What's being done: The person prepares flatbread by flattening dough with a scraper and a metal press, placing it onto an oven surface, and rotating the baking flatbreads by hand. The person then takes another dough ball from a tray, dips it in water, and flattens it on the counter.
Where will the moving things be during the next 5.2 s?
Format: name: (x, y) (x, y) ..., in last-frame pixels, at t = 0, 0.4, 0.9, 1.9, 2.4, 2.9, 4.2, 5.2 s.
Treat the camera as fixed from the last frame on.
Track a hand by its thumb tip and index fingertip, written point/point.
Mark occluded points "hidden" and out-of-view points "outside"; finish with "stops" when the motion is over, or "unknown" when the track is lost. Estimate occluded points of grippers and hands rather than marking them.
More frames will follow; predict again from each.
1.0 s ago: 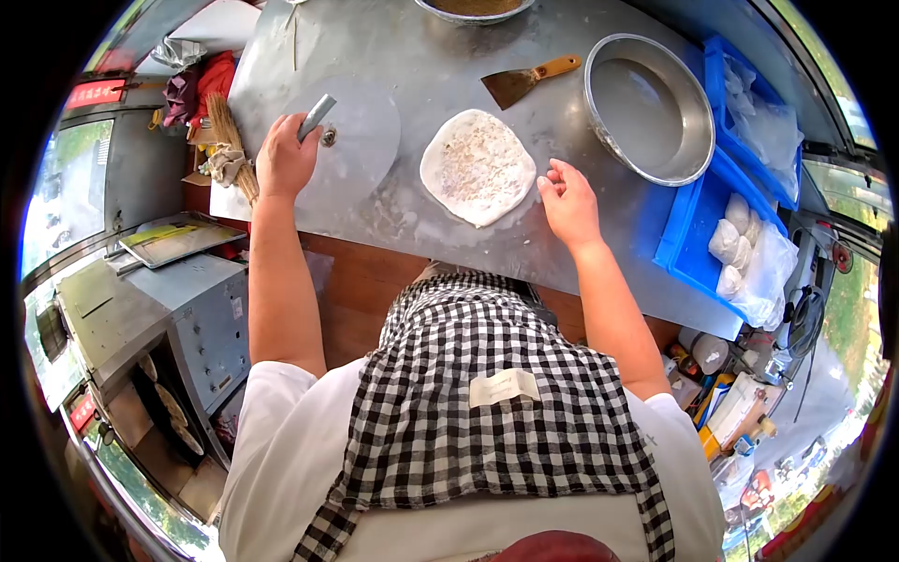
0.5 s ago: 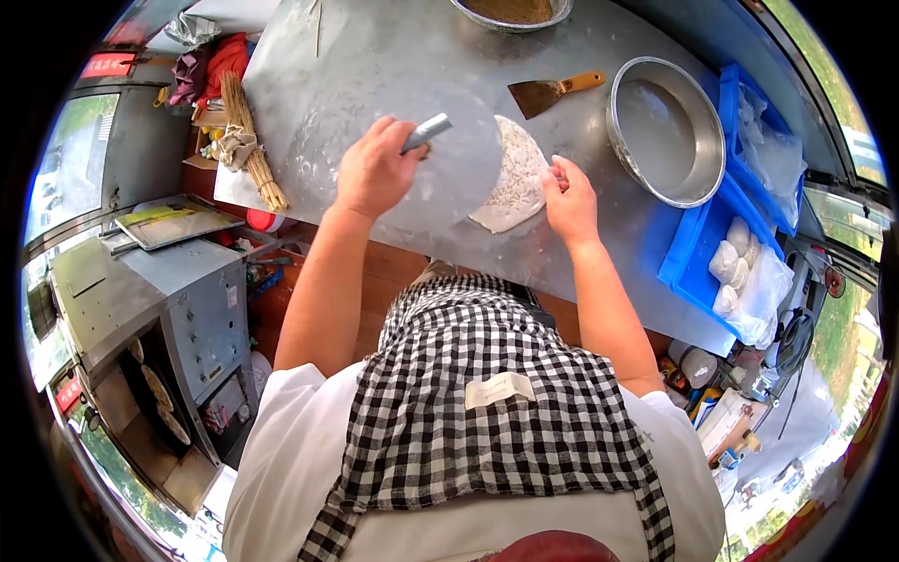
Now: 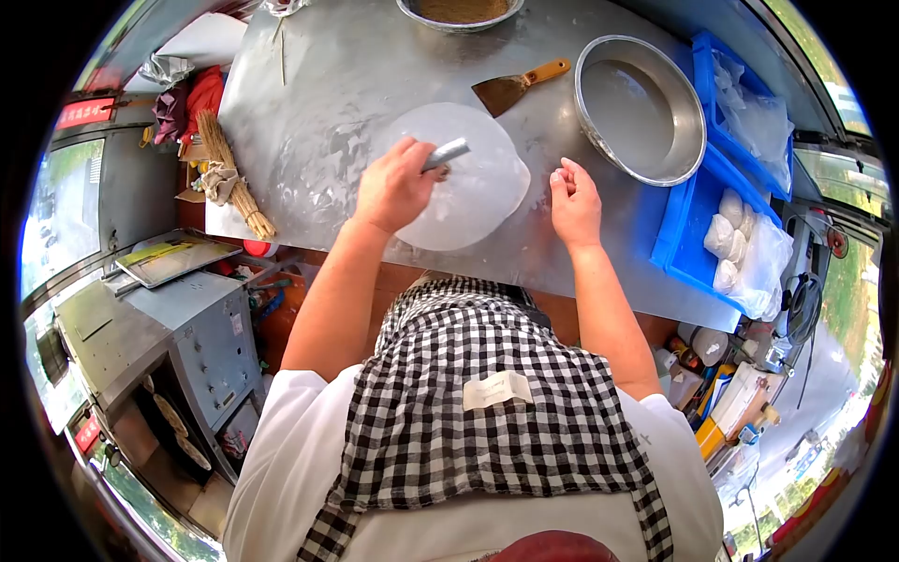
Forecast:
round metal press with handle: (448, 176) (328, 152) (318, 156) stops
flattened speckled dough round: (474, 177) (474, 177) (459, 173) (467, 172) (466, 171) (464, 172) (456, 177) (414, 186)
left hand: (437, 170)/(433, 157) (315, 146)/(308, 137) (451, 168)/(442, 130) (471, 167)/(459, 124) (466, 202)/(456, 156) (494, 262)/(505, 212) (444, 235)/(440, 190) (436, 180)/(444, 173)
right hand: (554, 176)/(561, 162) (525, 171)/(536, 155) (481, 174)/(490, 140) (475, 173)/(484, 132) (480, 205)/(491, 158) (522, 200)/(527, 168) (508, 158)/(517, 158) (433, 206)/(439, 197)

